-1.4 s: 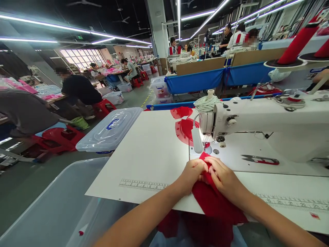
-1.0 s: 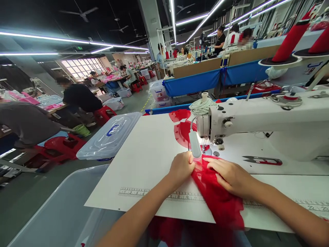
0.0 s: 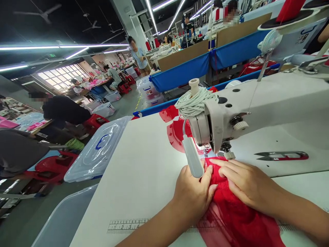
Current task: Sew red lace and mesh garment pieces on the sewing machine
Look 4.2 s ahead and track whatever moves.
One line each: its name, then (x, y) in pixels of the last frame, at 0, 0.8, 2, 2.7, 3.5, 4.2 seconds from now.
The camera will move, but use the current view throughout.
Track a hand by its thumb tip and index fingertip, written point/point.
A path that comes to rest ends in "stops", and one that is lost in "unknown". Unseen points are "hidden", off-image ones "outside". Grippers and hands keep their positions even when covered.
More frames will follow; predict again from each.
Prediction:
red lace and mesh garment piece: (234, 214) (235, 213) (241, 215) (240, 212) (238, 211) (240, 209)
left hand: (216, 184)/(210, 166) (223, 187)/(211, 165) (220, 184)/(211, 162) (224, 192)/(212, 163) (230, 211)/(213, 171) (226, 204)/(212, 165)
right hand: (233, 180)/(219, 180) (233, 177)/(228, 182) (230, 172)/(225, 178) (227, 170)/(219, 173) (234, 176)/(222, 180) (233, 172)/(219, 174)

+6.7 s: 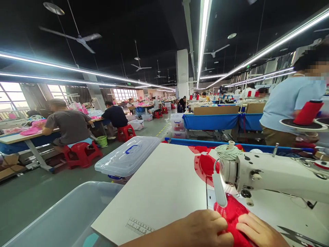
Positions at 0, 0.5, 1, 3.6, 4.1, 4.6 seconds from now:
red lace and mesh garment piece: (232, 218) (235, 221) (237, 231) (250, 222) (249, 230) (245, 236)
left hand: (226, 240)/(218, 238) (228, 246)/(221, 240) outside/(222, 241) (232, 217)/(220, 211) (215, 219)/(217, 221) (223, 212)/(221, 224)

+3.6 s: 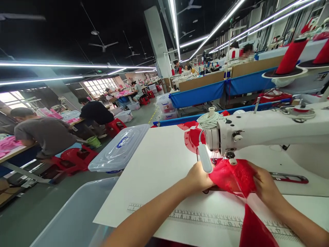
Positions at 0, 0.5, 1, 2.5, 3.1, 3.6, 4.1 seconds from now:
red lace and mesh garment piece: (234, 180) (234, 185) (230, 191) (230, 199) (228, 189) (227, 191) (229, 197)
left hand: (219, 179)/(208, 178) (206, 184)/(207, 185) (211, 178)/(211, 187) (223, 195)/(218, 185) (219, 191)/(219, 182) (217, 187)/(216, 180) (216, 196)/(214, 187)
right hand: (236, 170)/(236, 174) (239, 174)/(233, 179) (234, 179)/(234, 189) (237, 182)/(230, 186) (232, 180)/(223, 180) (229, 180)/(221, 180) unknown

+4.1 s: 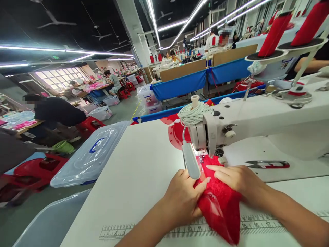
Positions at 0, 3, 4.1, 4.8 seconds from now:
red lace and mesh garment piece: (220, 199) (222, 201) (224, 196) (223, 192)
left hand: (205, 201)/(203, 189) (208, 195)/(209, 177) (224, 225)/(208, 179) (219, 207)/(206, 172)

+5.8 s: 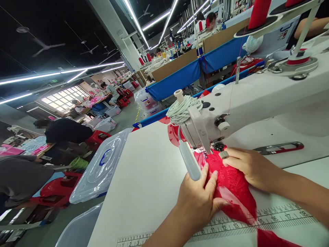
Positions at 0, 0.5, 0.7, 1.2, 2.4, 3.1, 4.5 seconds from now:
red lace and mesh garment piece: (232, 187) (232, 185) (232, 185) (232, 183) (226, 181) (227, 166) (226, 174)
left hand: (232, 205)/(214, 174) (236, 205)/(215, 174) (234, 202)/(215, 172) (231, 197)/(214, 170) (202, 186)/(213, 188) (209, 164)/(206, 173) (201, 171)/(207, 177)
right hand: (234, 161)/(232, 173) (229, 160)/(223, 169) (229, 158)/(228, 171) (227, 158)/(230, 171) (226, 178)/(224, 184) (230, 164)/(232, 172) (246, 169)/(220, 164)

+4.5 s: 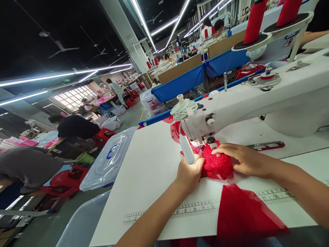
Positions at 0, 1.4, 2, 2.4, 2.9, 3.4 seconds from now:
red lace and mesh garment piece: (217, 165) (220, 173) stops
left hand: (196, 162)/(201, 168) (219, 191)/(208, 163) (218, 188)/(207, 163) (217, 184)/(206, 160) (221, 186)/(207, 163) (222, 191)/(207, 162)
right hand: (234, 161)/(213, 156) (227, 162)/(218, 166) (228, 160)/(221, 167) (229, 159)/(221, 165) unknown

